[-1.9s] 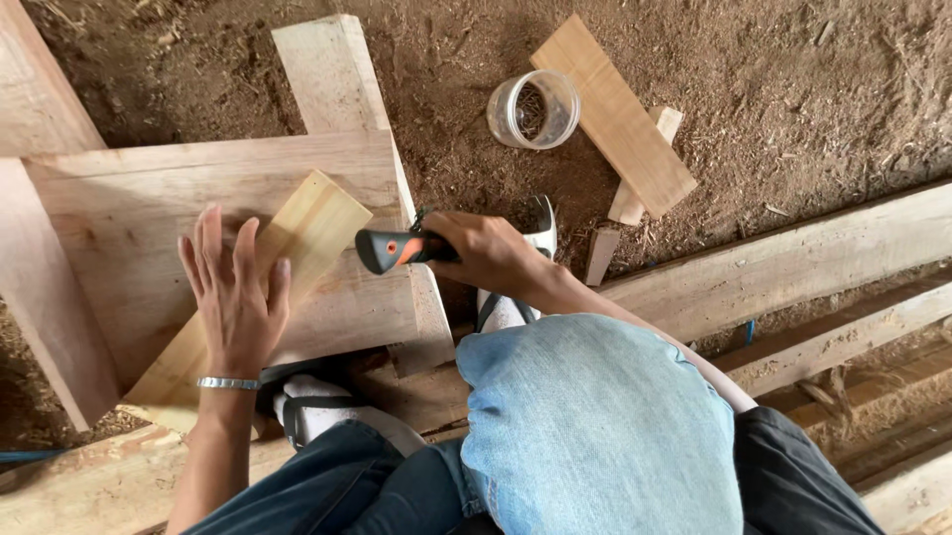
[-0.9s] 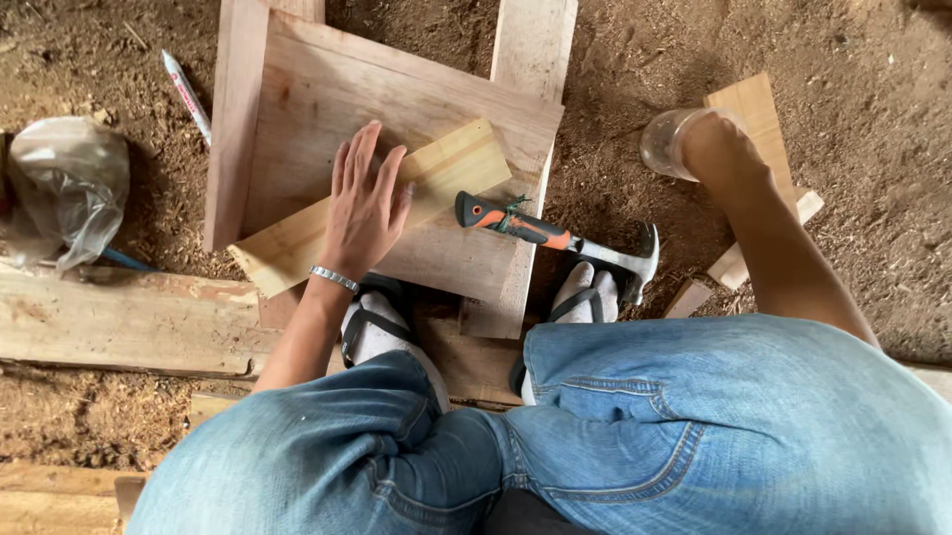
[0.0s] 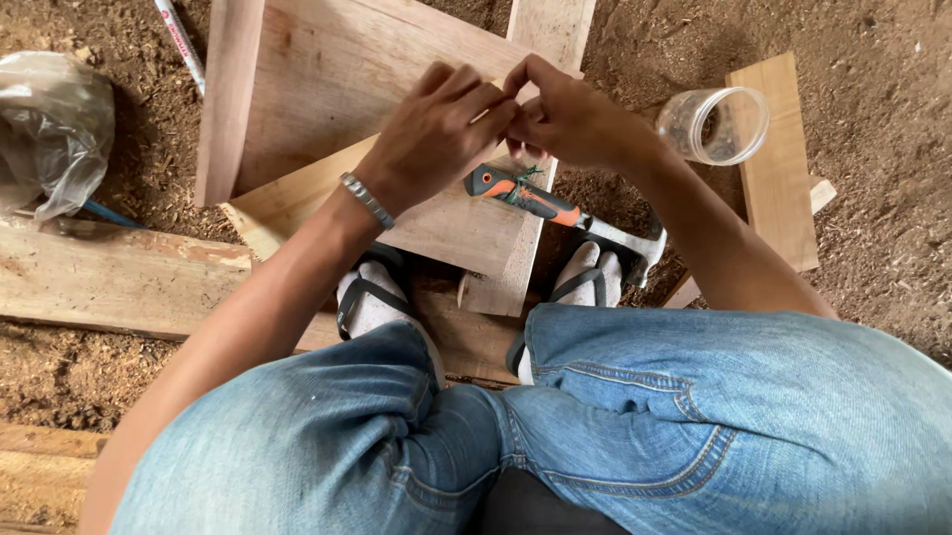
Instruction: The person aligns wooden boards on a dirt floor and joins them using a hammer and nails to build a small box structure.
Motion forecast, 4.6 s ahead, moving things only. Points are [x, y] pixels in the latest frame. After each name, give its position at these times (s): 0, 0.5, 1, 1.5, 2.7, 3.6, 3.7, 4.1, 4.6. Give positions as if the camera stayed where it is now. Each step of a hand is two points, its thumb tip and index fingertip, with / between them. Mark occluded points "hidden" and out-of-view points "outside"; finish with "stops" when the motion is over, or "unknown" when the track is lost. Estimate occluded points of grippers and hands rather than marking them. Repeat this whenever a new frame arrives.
claw hammer with black and orange grip: [573, 217] [573, 217] [573, 217] [573, 217] [574, 215] [578, 221] [576, 221] [575, 218] [610, 280]
small metal nail: [513, 98] [512, 101] hidden hidden [500, 84] [504, 83] [504, 84] [502, 88] hidden
left hand: [504, 136]/[506, 111] [509, 105]/[509, 92] [488, 62]/[481, 62] [491, 85]/[492, 82] [499, 87]/[495, 79] [499, 89]/[498, 83] [500, 89]/[500, 84] [500, 89]/[497, 79] [497, 92]/[488, 86]
right hand: [507, 125]/[510, 107] [521, 92]/[532, 83] [585, 130]/[590, 126] [537, 108]/[541, 112] [541, 235]/[560, 209] [588, 230]/[601, 214] [587, 229]/[594, 227] [607, 206]/[551, 224] [623, 234]/[606, 233]

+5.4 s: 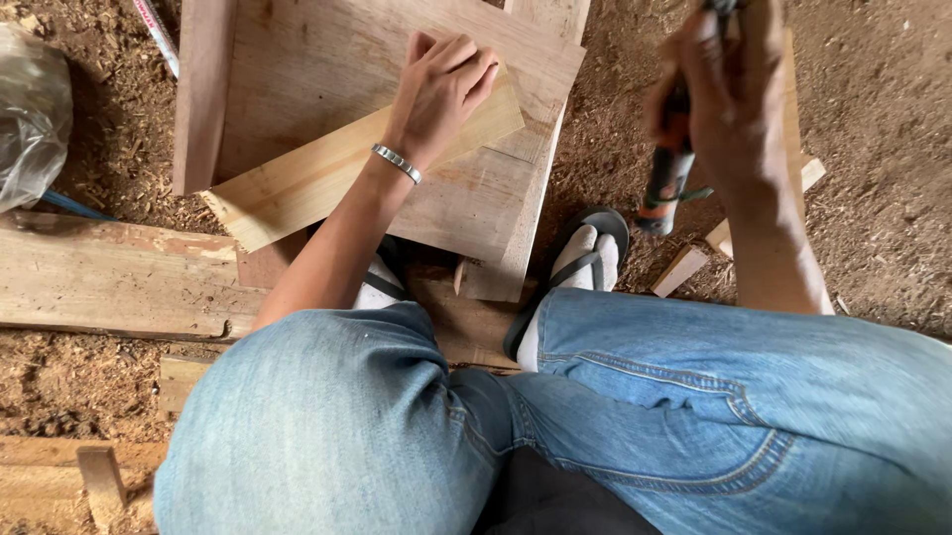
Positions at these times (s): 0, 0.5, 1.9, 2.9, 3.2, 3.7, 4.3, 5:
claw hammer with black and orange grip: [687, 97] [612, 131] [616, 129] [625, 125] [619, 127] [607, 162] [607, 157] [635, 167]
pale yellow wooden plank: [364, 159] [364, 159] [359, 156] [365, 155] [365, 153] [347, 147] [395, 126] [396, 166]
small metal nail: hidden [501, 63] [494, 65] [494, 65] [494, 65] [496, 61] [511, 74] [528, 87]
left hand: [495, 72]/[489, 65] [503, 66]/[492, 68] [487, 151]/[456, 68] [491, 153]/[457, 67] [490, 157]/[455, 69] [465, 107]/[456, 115] [436, 43]/[428, 86] [502, 175]/[488, 101]
right hand: [691, 38]/[679, 23] [589, 114]/[592, 116] [598, 118]/[598, 125] [613, 115]/[607, 121] [605, 122]/[603, 120] [604, 145]/[591, 159] [600, 143]/[589, 160] [624, 160]/[627, 144]

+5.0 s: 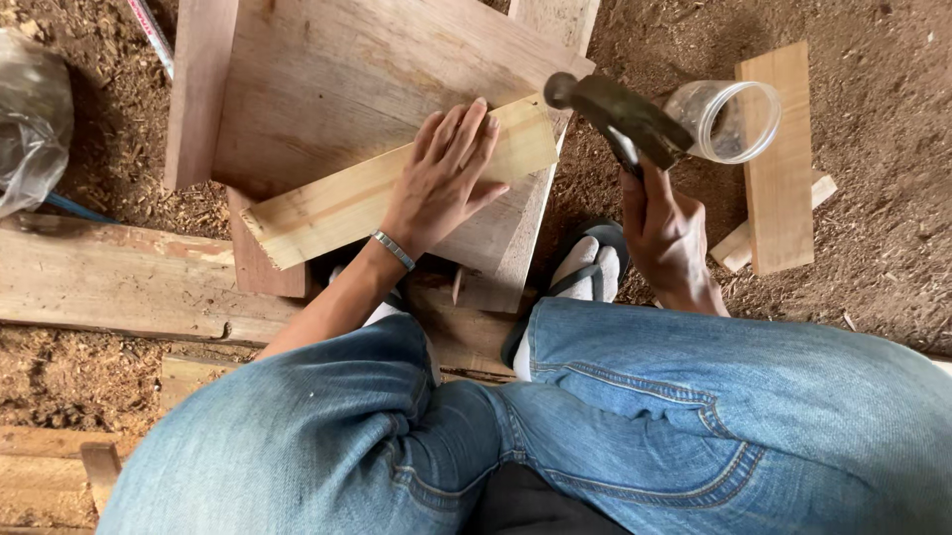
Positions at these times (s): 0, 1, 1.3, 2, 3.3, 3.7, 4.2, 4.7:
claw hammer with black and orange grip: [643, 186] [625, 171] [652, 175] [645, 218] [660, 192] [664, 217] [637, 256] [622, 259]
pale yellow wooden plank: [402, 181] [399, 182] [397, 182] [385, 135] [400, 186] [410, 191] [375, 158] [414, 179]
small metal nail: [534, 103] [525, 88] [522, 84] [517, 58] hidden [540, 119] [504, 106] hidden
left hand: [508, 190]/[493, 118] [505, 186]/[490, 117] [504, 166]/[486, 120] [470, 118]/[450, 106] [491, 200]/[496, 148] [494, 206]/[484, 145] [447, 141]/[440, 133] [481, 161]/[464, 151]
right hand: [632, 178]/[635, 161] [612, 166]/[617, 170] [649, 178]/[637, 191] [636, 208]/[631, 228] [624, 158]/[626, 148] [655, 208]/[650, 221] [637, 226]/[654, 245] [561, 187]/[557, 133]

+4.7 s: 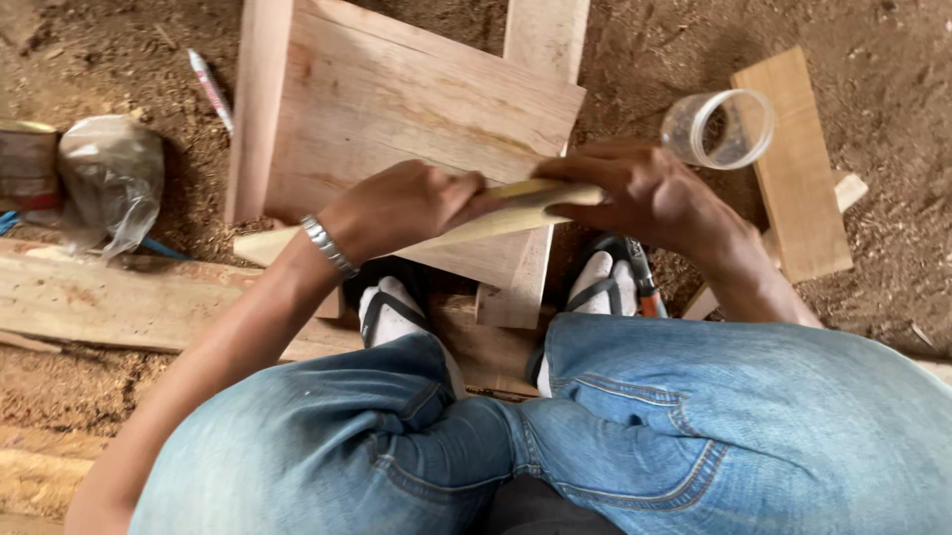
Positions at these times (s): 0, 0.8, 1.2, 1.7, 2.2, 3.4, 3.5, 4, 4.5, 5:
pale yellow wooden plank: [424, 223] [768, 18] outside outside outside [361, 234] [354, 229] [370, 226] [386, 212] [402, 215]
wide wooden panel with attached side board: [405, 141] [420, 145] [392, 104] [411, 162] [400, 204] hidden hidden hidden [231, 235] [256, 232]
left hand: [481, 202]/[468, 194] [258, 88]/[256, 88] [195, 129]/[179, 110] [238, 203]/[257, 222] [228, 250]/[220, 240] [216, 308]/[78, 173] [197, 310]/[53, 163] [172, 303]/[11, 165] [200, 301]/[5, 181] [221, 300]/[54, 179]
right hand: [551, 216]/[541, 170] [776, 99]/[821, 64] [821, 93]/[894, 25] [782, 140]/[843, 77] [729, 203]/[750, 180] [572, 285]/[596, 157] [575, 278]/[590, 132] [612, 286]/[620, 174] [631, 262]/[675, 141] [649, 275]/[686, 149]

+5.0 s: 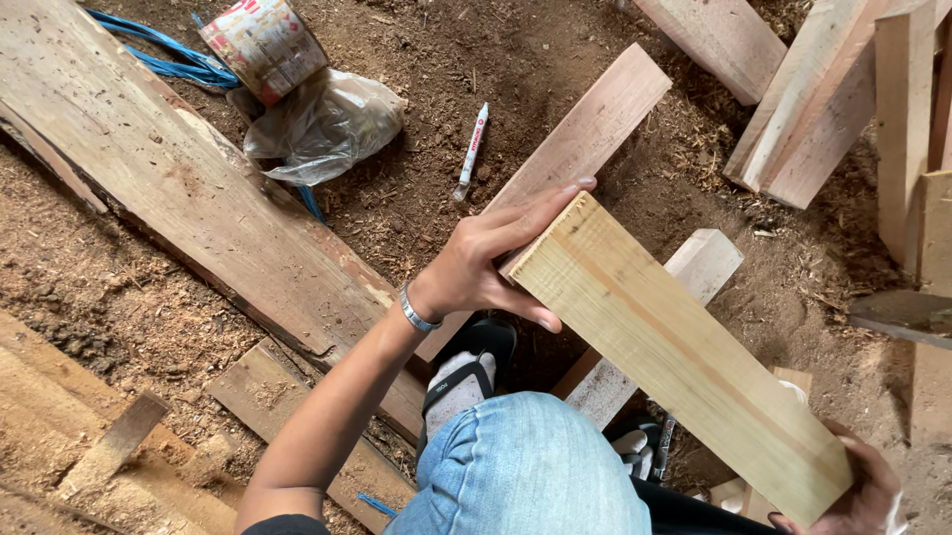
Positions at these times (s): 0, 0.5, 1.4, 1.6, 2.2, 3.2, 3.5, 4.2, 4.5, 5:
claw hammer with black and orange grip: [663, 446] [663, 446] [663, 446] [663, 446] [663, 446] [663, 446] [663, 446] [663, 446] [663, 446] [659, 475]
pale yellow wooden plank: [677, 357] [671, 361] [662, 350] [704, 362] [865, 443] [870, 439] [856, 430] [783, 397] [784, 388] [783, 368]
wide wooden panel with attached side board: [513, 265] [592, 288] [709, 323] [748, 340] [849, 394] [841, 381] [862, 385] [781, 338] [812, 349] [810, 340]
small metal nail: hidden hidden [835, 483] [815, 470] [838, 475] [835, 488] [835, 484] [832, 477] [836, 472] [840, 462]
left hand: [551, 332]/[568, 194] [540, 332]/[556, 198] [612, 269]/[633, 119] unknown
right hand: [764, 499]/[842, 438] [757, 504]/[836, 444] [740, 525]/[861, 458] [761, 508]/[852, 447] [792, 476]/[820, 456] [777, 467]/[802, 447] [770, 469]/[800, 447] [783, 452]/[809, 438] [761, 445]/[775, 422] [664, 436]/[672, 434]

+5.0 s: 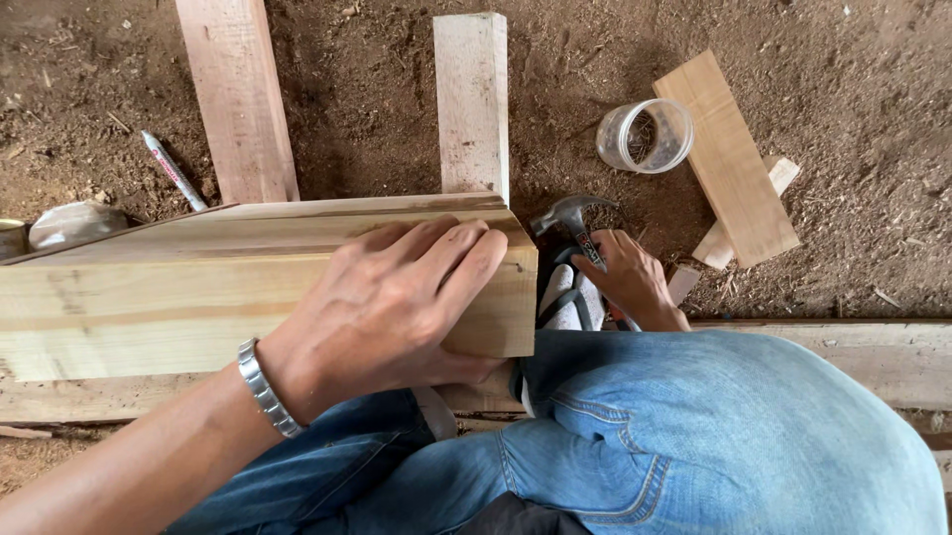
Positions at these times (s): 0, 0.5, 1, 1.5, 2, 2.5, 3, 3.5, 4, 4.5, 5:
claw hammer with black and orange grip: [613, 290] [648, 269] [874, 221] [854, 239] [800, 267] [868, 312] [839, 278] [788, 258] [806, 209] [824, 232] [816, 222]
pale yellow wooden plank: [253, 312] [236, 317] [287, 300] [283, 308] [258, 312] [257, 308] [251, 316] [247, 317] [264, 311] [257, 316] [257, 314]
wide wooden panel with attached side board: [297, 227] [258, 242] [325, 221] [308, 233] [255, 250] [254, 246] [252, 255] hidden hidden hidden hidden
left hand: [489, 368]/[491, 234] [483, 369]/[484, 237] [491, 358]/[493, 219] [497, 365]/[495, 224] [502, 365]/[494, 231] [499, 365]/[489, 228] [496, 378]/[480, 238] [498, 387]/[471, 233] [498, 380]/[477, 230] [491, 387]/[476, 236] [496, 385]/[477, 225]
right hand: [578, 259]/[600, 242] [635, 239]/[633, 235] [750, 218]/[749, 195] [740, 247]/[733, 229] [704, 286]/[688, 245] [739, 348]/[679, 287] [761, 337]/[692, 291] [704, 276]/[687, 263] [708, 225]/[752, 233] [703, 240]/[722, 237] [720, 243]/[741, 236]

